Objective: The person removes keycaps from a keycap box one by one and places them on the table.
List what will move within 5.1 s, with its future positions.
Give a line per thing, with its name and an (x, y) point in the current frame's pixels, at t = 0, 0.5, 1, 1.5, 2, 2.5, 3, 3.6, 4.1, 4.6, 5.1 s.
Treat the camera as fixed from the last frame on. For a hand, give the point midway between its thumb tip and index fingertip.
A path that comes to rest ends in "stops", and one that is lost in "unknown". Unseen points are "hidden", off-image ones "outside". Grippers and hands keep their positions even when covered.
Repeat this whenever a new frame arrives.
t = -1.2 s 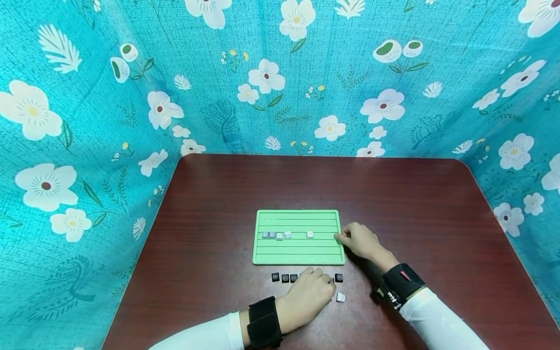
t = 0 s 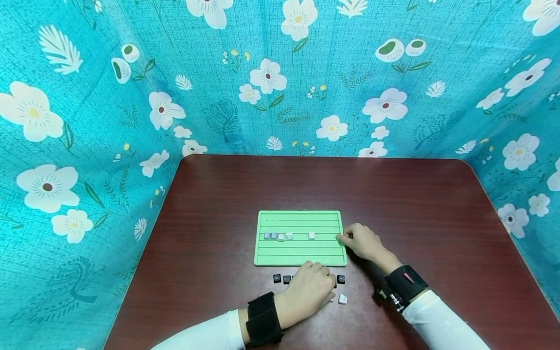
left hand: (325, 289) (320, 275) (315, 263) (312, 251) (307, 242) (305, 234) (307, 235) (306, 236) (304, 234) (308, 238) (312, 243)

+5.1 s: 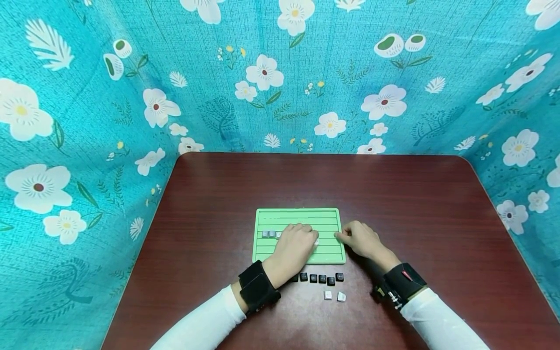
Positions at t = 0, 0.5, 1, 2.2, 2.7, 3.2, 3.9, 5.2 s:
white keycap: (316, 243) (317, 249) (317, 253) (318, 269) (317, 280) (319, 294) stops
left hand: (310, 242) (311, 247) (310, 253) (311, 269) (310, 280) (312, 290) (310, 293) (311, 289)

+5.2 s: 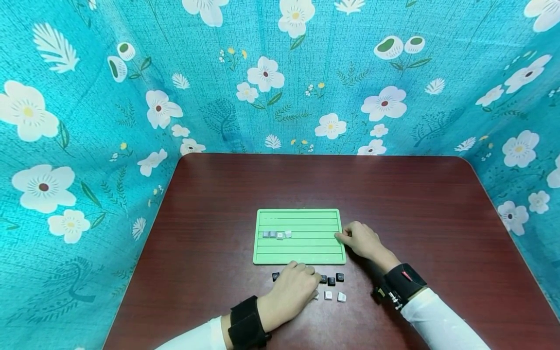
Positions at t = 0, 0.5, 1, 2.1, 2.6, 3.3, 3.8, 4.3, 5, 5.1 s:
left hand: (310, 287) (306, 271) (302, 255) (288, 240) (284, 235) (280, 229) (280, 228) (279, 227) (287, 231) (289, 231)

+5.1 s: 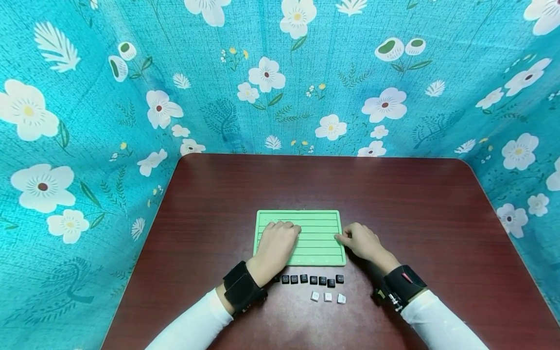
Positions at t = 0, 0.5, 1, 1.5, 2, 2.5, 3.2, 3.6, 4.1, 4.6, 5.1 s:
white keycap: hidden hidden (300, 248) (302, 257) (303, 269) (307, 282) (308, 292) (308, 294) hidden hidden hidden
left hand: (289, 232) (290, 236) (295, 244) (294, 255) (295, 265) (301, 279) (303, 288) stops

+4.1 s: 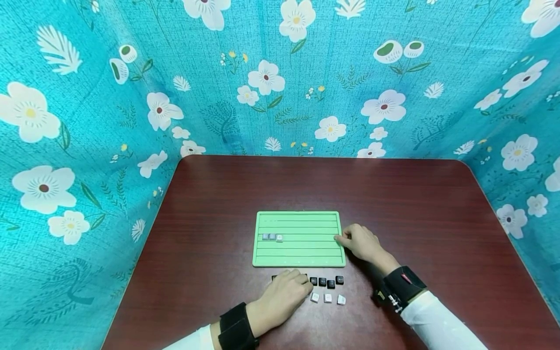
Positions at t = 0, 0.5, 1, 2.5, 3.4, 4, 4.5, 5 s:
left hand: (301, 291) (301, 291) (301, 293) (292, 258) (282, 241) (277, 235) stops

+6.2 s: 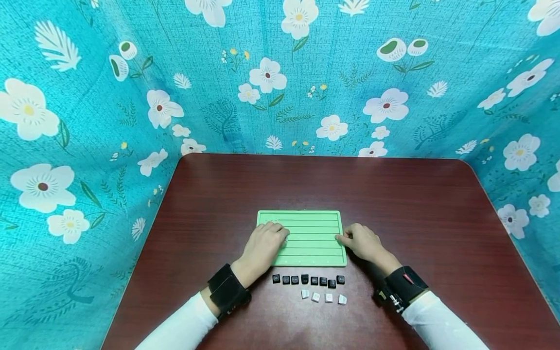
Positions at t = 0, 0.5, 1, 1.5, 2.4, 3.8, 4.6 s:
white keycap: (284, 243) (282, 247) (284, 252) (286, 258) (292, 269) (296, 291) (297, 295)
left hand: (280, 238) (278, 243) (279, 246) (282, 254) (288, 269) (293, 289) (290, 291)

